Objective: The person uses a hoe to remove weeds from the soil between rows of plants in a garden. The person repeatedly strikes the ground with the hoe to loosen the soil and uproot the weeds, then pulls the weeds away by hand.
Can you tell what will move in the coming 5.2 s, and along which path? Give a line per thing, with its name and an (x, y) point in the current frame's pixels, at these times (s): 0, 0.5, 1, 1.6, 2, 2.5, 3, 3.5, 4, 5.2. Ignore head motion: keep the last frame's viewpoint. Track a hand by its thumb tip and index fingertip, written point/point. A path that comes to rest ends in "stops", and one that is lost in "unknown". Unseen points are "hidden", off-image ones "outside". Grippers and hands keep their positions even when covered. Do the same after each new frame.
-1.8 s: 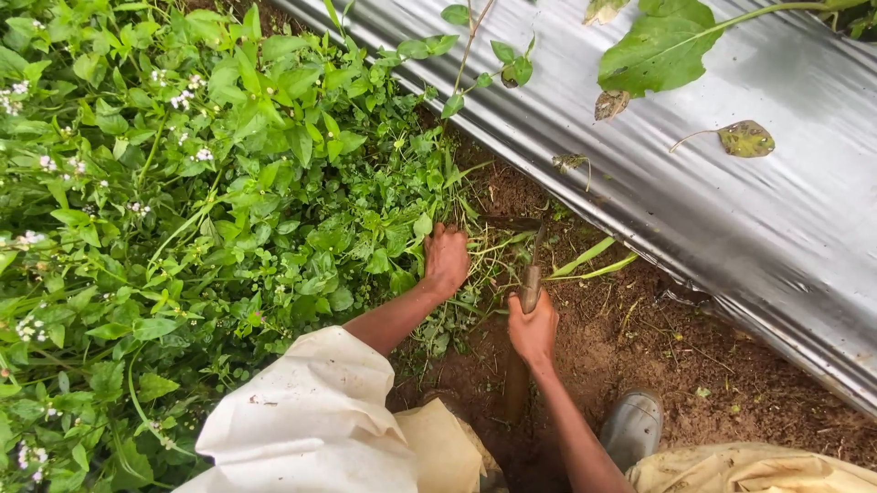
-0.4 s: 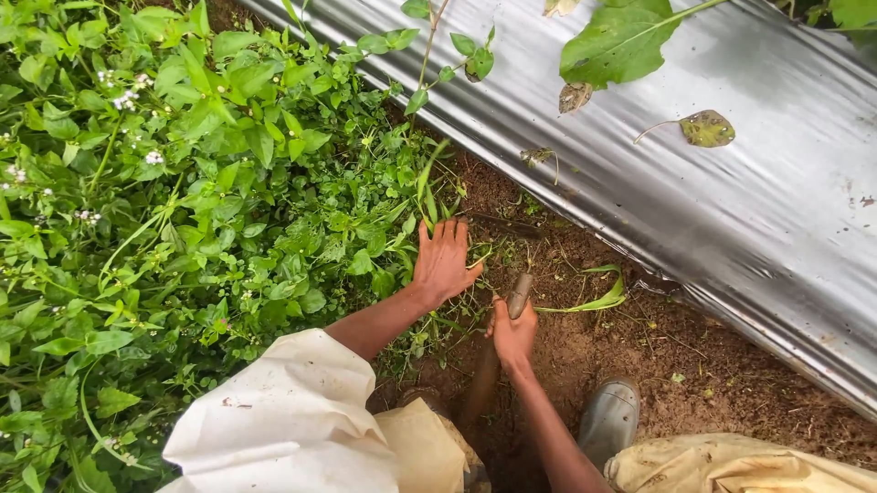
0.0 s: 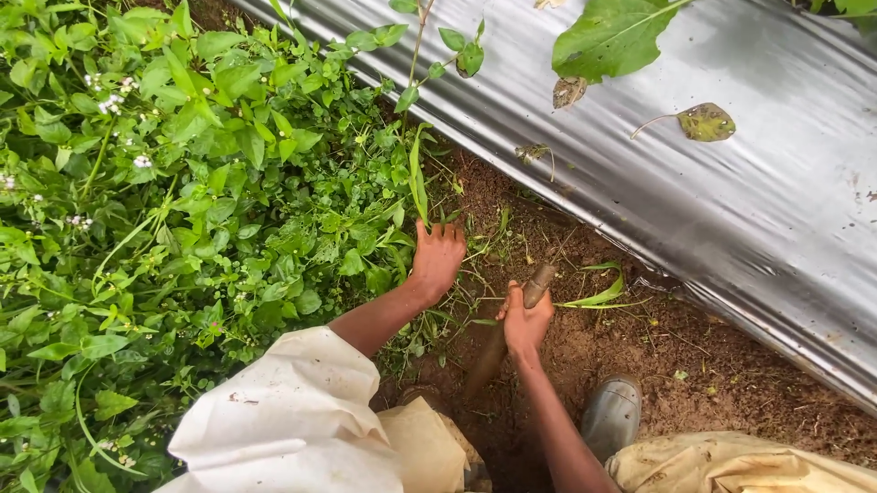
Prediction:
wooden-handled hand hoe: (532, 293) (517, 292) (506, 284) (477, 293) (487, 302) (555, 316) (554, 313) (553, 319) (573, 334) (545, 321)
clump of weeds with broad grass blade: (418, 192) (407, 195) (405, 200) (375, 204) (373, 206) (494, 178) (501, 187) (482, 212) (481, 228) (441, 223)
left hand: (449, 248)/(451, 239) (443, 257)/(449, 251) (435, 257)/(444, 252) (398, 261)/(412, 248) (401, 279)/(407, 261) (523, 221)/(506, 197) (520, 208)/(514, 207) (487, 245)/(498, 237) (533, 248)/(542, 249) (487, 229)/(500, 222)
right hand: (515, 286)/(515, 295) (496, 285)/(497, 291) (484, 281)/(486, 287) (459, 290)/(459, 295) (469, 299)/(470, 304) (538, 302)/(540, 309) (536, 302)/(538, 308) (537, 305)/(540, 311) (557, 318)/(560, 324) (526, 313)/(532, 318)

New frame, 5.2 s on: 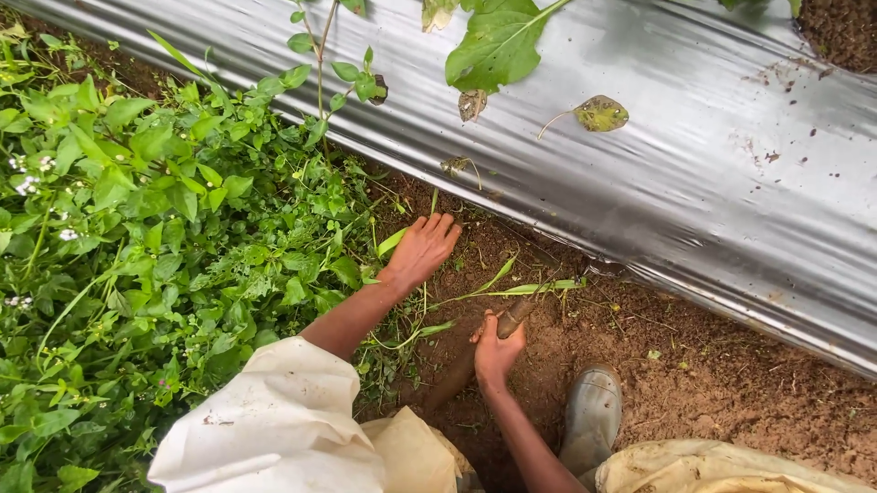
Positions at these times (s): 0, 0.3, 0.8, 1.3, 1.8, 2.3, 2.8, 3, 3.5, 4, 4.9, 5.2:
long branching grass stalk: (480, 292) (480, 292) (480, 292) (480, 292) (480, 292) (480, 292) (480, 292) (480, 292) (480, 292) (481, 290) (412, 255) (445, 253)
clump of weeds with broad grass blade: (393, 241) (391, 229) (394, 234) (401, 245) (407, 238) (397, 245) (412, 249) (414, 250) (417, 247) (401, 267) (330, 246) (370, 244)
left hand: (439, 240)/(451, 231) (438, 229)/(448, 220) (443, 235)/(447, 233) (447, 259)/(461, 249) (455, 246)/(464, 241) (441, 256)/(445, 253) (479, 238)/(476, 228) (489, 240)/(482, 230) (481, 233)/(484, 226) (448, 289)/(454, 285) (361, 281)/(370, 276) (425, 289)/(430, 260)

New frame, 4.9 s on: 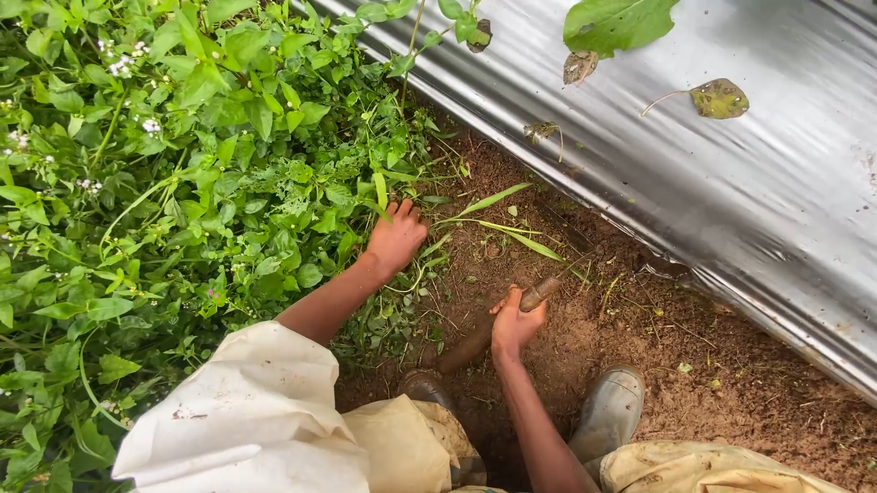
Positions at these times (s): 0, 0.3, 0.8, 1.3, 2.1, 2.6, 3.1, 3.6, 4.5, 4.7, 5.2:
wooden-handled hand hoe: (529, 300) (535, 300) (535, 306) (546, 305) (529, 296) (487, 304) (460, 304) (449, 314) (484, 272) (477, 276) (488, 272)
long branching grass stalk: (463, 218) (496, 221) (520, 228) (520, 231) (501, 231) (437, 263) (403, 268) (397, 272) hidden hidden hidden
clump of weeds with broad grass blade: (381, 194) (423, 199) (444, 203) (448, 203) (445, 197) (443, 208) (415, 230) (407, 221) (407, 257) (404, 257) (409, 263)
left hand: (406, 235)/(414, 232) (470, 254)/(480, 226) (515, 240)/(495, 227) (499, 241)/(495, 243) (481, 228)/(484, 235) (424, 257)/(425, 261) (380, 268)/(384, 268) (382, 298)/(390, 262) (402, 241)/(404, 232) (397, 245)/(404, 233) (401, 259)/(409, 249)
right hand: (512, 291)/(516, 294) (518, 292)/(521, 296) (521, 295)/(522, 301) (531, 292)/(534, 297) (512, 290)/(513, 293) (472, 296)/(475, 298) (444, 299)/(446, 300) (435, 314)/(433, 316) (464, 271)/(465, 277) (460, 277)/(461, 283) (469, 269)/(470, 276)

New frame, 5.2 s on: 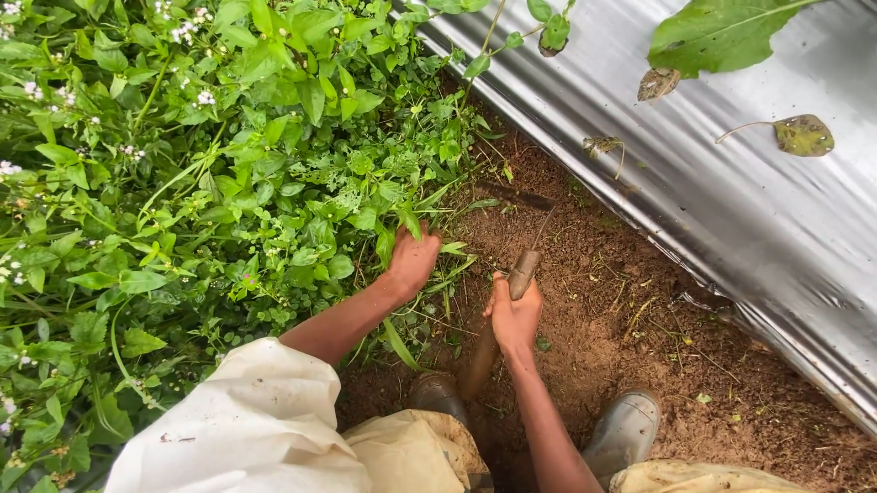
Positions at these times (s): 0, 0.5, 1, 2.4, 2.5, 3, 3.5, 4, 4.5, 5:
wooden-handled hand hoe: (518, 283) (520, 275) (523, 279) (511, 276) (511, 283) (514, 287) (540, 264) (515, 245) (519, 257) (506, 266)
clump of weeds with broad grass blade: (432, 263) (432, 264) (437, 266) (432, 285) stops
left hand: (423, 258)/(433, 249) (421, 259)/(428, 251) (440, 238)/(422, 237) (476, 232)/(494, 206) (461, 214)/(489, 189) (440, 205)/(464, 169) (446, 198)/(455, 189) (447, 212)/(446, 217) (447, 227)/(445, 237) (437, 242)/(437, 245)
right hand: (498, 278)/(498, 285) (499, 270)/(501, 270) (504, 273)/(506, 278) (499, 269)/(495, 277) (496, 276)/(495, 285) (498, 288)/(499, 293) (518, 258)/(521, 261) (496, 240)/(494, 246) (501, 254)/(499, 263) (489, 261)/(488, 271)

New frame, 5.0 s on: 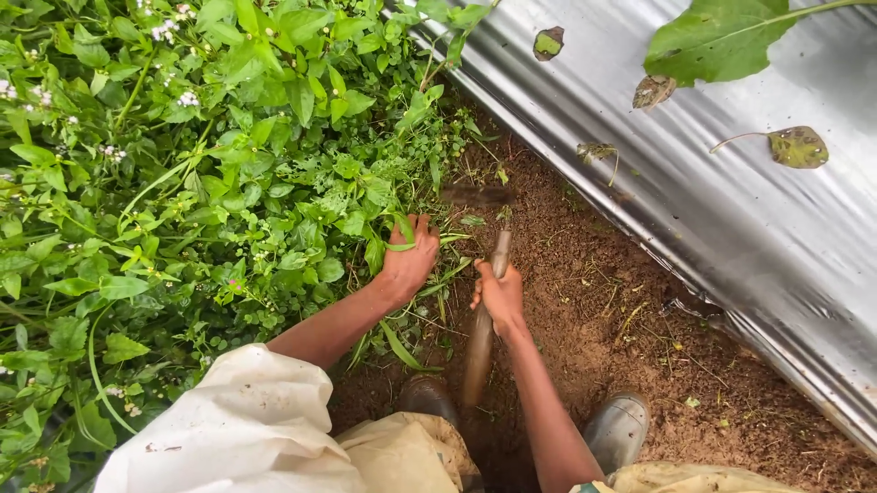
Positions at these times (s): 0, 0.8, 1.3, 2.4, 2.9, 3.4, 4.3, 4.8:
wooden-handled hand hoe: (497, 270) (482, 289) (503, 274) (453, 316) (496, 270) (497, 276) (477, 357) (492, 322)
left hand: (428, 245)/(429, 247) (414, 267)/(427, 255) (406, 259)/(411, 253) (399, 277)/(402, 273) (405, 278)/(408, 276) (391, 308)/(394, 307) (420, 338)/(411, 322) (426, 283)/(433, 234)
right hand: (481, 265)/(479, 275) (463, 283)/(459, 290) (483, 270)/(481, 279) (438, 311)/(440, 315) (475, 264)/(477, 270) (476, 275)/(477, 280) (463, 345)/(463, 348) (477, 313)/(480, 317)

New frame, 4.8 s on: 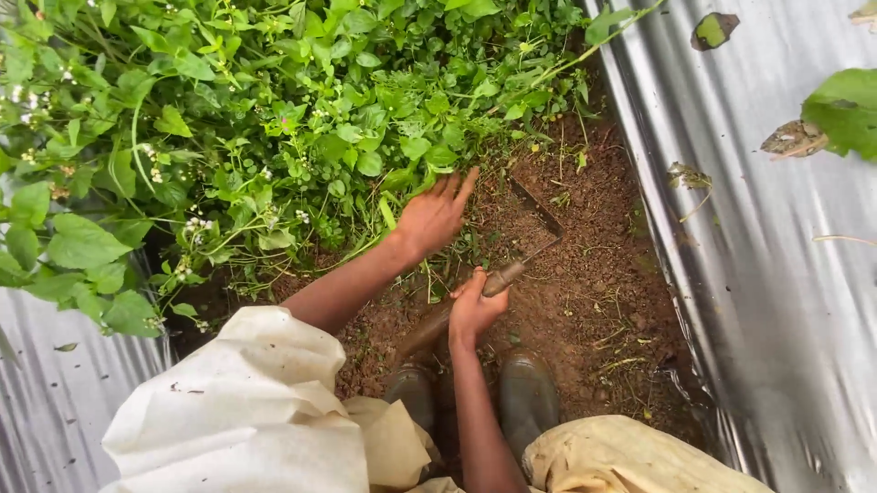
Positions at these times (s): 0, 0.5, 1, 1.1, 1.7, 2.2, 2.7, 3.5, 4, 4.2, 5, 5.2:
wooden-handled hand hoe: (489, 286) (497, 278) (480, 279) (486, 281) (495, 276) (481, 285) (442, 301) (454, 300) (458, 304) (473, 296) (445, 300) (466, 274)
left hand: (450, 216)/(482, 175) (402, 233)/(418, 221) (446, 241)/(463, 216) (449, 236)/(460, 213) (425, 242)/(428, 238) (414, 237)/(414, 237) (398, 243)/(399, 245) (418, 260)/(452, 256) (406, 269)/(415, 265) (404, 272)/(411, 265) (382, 286)/(380, 265) (414, 281)/(411, 263)
right hand: (480, 271)/(481, 276) (481, 265)/(482, 269) (475, 269)/(475, 271) (474, 273)/(474, 275) (477, 264)/(477, 267) (464, 273)/(463, 276) (442, 286)/(439, 291) (441, 290)/(441, 295) (448, 289)/(449, 292) (464, 278)/(465, 281) (431, 288)/(434, 288) (449, 264)/(450, 266)

